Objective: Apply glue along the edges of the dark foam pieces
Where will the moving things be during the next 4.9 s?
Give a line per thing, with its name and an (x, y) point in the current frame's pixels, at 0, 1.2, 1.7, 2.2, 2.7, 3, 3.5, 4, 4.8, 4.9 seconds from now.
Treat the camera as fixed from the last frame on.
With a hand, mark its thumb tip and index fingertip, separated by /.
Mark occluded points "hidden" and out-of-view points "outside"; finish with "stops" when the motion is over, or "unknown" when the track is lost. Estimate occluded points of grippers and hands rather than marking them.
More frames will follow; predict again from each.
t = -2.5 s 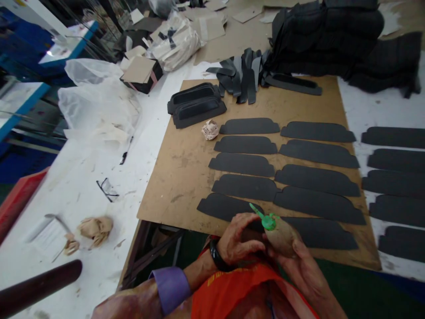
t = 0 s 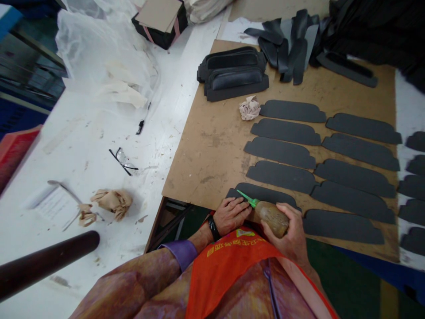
glue squeeze bottle with green nozzle: (270, 216) (279, 214) (290, 220) (302, 225) (317, 233) (324, 236) (329, 244) (329, 251) (313, 241) (307, 243)
right hand: (265, 220)/(277, 206) (273, 218)/(288, 205) (282, 222)/(299, 210) (294, 227)/(313, 217) (306, 232)/(330, 225) (313, 235)/(337, 230) (317, 241)/(343, 238) (317, 248)/(345, 246) (319, 244)/(318, 237) (318, 245)/(307, 235)

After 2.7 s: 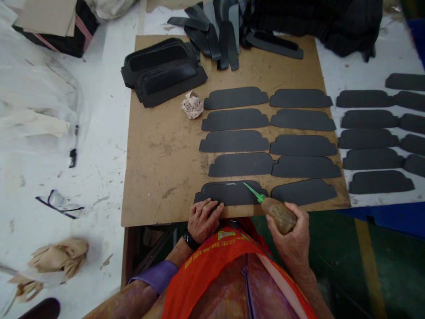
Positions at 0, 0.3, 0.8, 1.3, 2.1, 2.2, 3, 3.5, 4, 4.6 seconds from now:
glue squeeze bottle with green nozzle: (278, 214) (284, 215) (290, 220) (291, 226) (279, 220) (273, 225) (274, 202) (251, 185) (248, 181) (253, 177)
left hand: (216, 216)/(223, 206) (216, 216)/(223, 206) (216, 215)/(223, 205) (216, 215)/(223, 205) (217, 215)/(224, 206) (217, 215)/(224, 206) (222, 201)/(227, 193) (224, 193)/(225, 180) stops
right hand: (270, 215)/(286, 203) (276, 217)/(293, 205) (281, 220)/(300, 210) (282, 227)/(303, 217) (282, 223)/(284, 214) (280, 225)/(273, 217) (273, 206)/(279, 194) (245, 190)/(258, 174) (243, 185)/(255, 170) (247, 181)/(260, 168)

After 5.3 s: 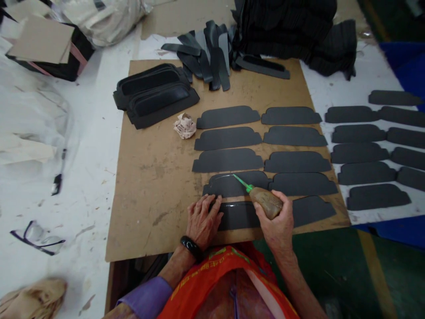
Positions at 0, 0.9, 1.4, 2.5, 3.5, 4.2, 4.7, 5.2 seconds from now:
glue squeeze bottle with green nozzle: (265, 201) (287, 203) (277, 204) (285, 211) (288, 215) (285, 204) (285, 205) (248, 184)
dark foam piece with tabbed ends: (236, 183) (236, 183) (236, 183) (236, 183) (236, 183) (236, 183) (228, 192) (226, 193)
left hand: (219, 212)/(221, 198) (218, 211)/(221, 198) (207, 213)/(210, 200) (209, 214)/(210, 199) (210, 214)/(210, 199) (209, 215)/(210, 199) (200, 208)/(206, 205) (198, 192)/(201, 184)
right hand: (258, 203)/(273, 192) (279, 204)/(298, 195) (270, 206)/(287, 195) (277, 212)/(295, 203) (280, 215)/(298, 207) (288, 206)/(291, 201) (288, 207)/(290, 198) (242, 188)/(253, 175)

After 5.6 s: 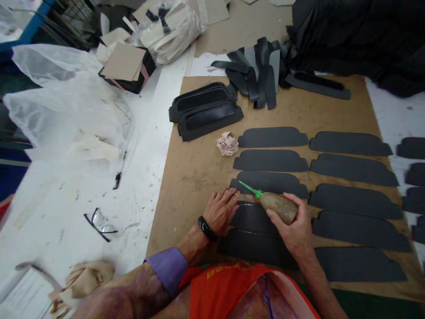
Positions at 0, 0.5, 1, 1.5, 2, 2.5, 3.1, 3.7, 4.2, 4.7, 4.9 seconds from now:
glue squeeze bottle with green nozzle: (278, 206) (276, 203) (277, 198) (280, 197) (291, 201) (302, 204) (320, 208) (332, 212) (335, 216) (335, 221) (335, 223)
left hand: (237, 207)/(241, 195) (238, 205)/(242, 192) (238, 205)/(242, 191) (238, 204)/(243, 190) (238, 202)/(242, 189) (237, 200)/(242, 188) stops
right hand: (271, 210)/(285, 195) (270, 207)/(283, 192) (271, 201)/(285, 188) (274, 199)/(288, 189) (283, 202)/(300, 193) (295, 204)/(312, 197) (313, 207)/(331, 202) (324, 210)/(346, 207) (325, 213)/(348, 211) (325, 218)/(350, 217) (326, 220)/(350, 219)

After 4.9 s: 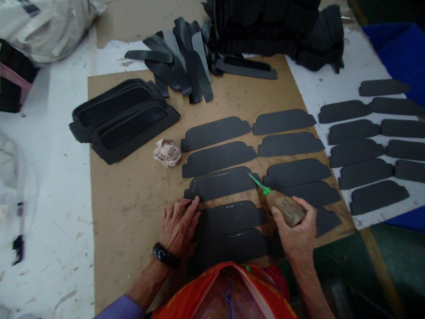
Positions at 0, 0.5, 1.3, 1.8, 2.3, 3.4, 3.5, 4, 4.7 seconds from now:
glue squeeze bottle with green nozzle: (284, 206) (282, 204) (281, 200) (275, 191) (240, 174) (225, 170) (225, 169) (238, 167) (268, 163)
dark foam piece with tabbed ends: (222, 183) (222, 183) (225, 190) stops
left hand: (196, 212)/(198, 199) (195, 212)/(198, 199) (192, 211)/(196, 208) (186, 207)/(195, 200) (196, 193)/(198, 179) (196, 192)/(198, 176) (197, 191)/(198, 176) (195, 188)/(198, 175) (194, 187)/(198, 174)
right hand: (276, 207)/(295, 198) (279, 204)/(288, 197) (287, 201)/(283, 194) (282, 190)/(279, 182) (235, 180)/(246, 162) (219, 174)/(230, 159) (220, 174)/(231, 158) (232, 170)/(245, 157) (261, 165)/(276, 155)

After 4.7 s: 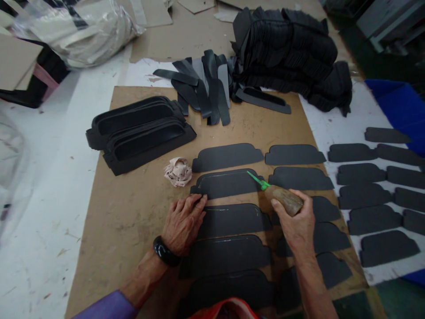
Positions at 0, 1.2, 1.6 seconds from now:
glue squeeze bottle with green nozzle: (283, 199) (291, 211) (289, 198)
right hand: (276, 200)/(291, 192) (283, 210)/(301, 203) (297, 197)/(295, 195)

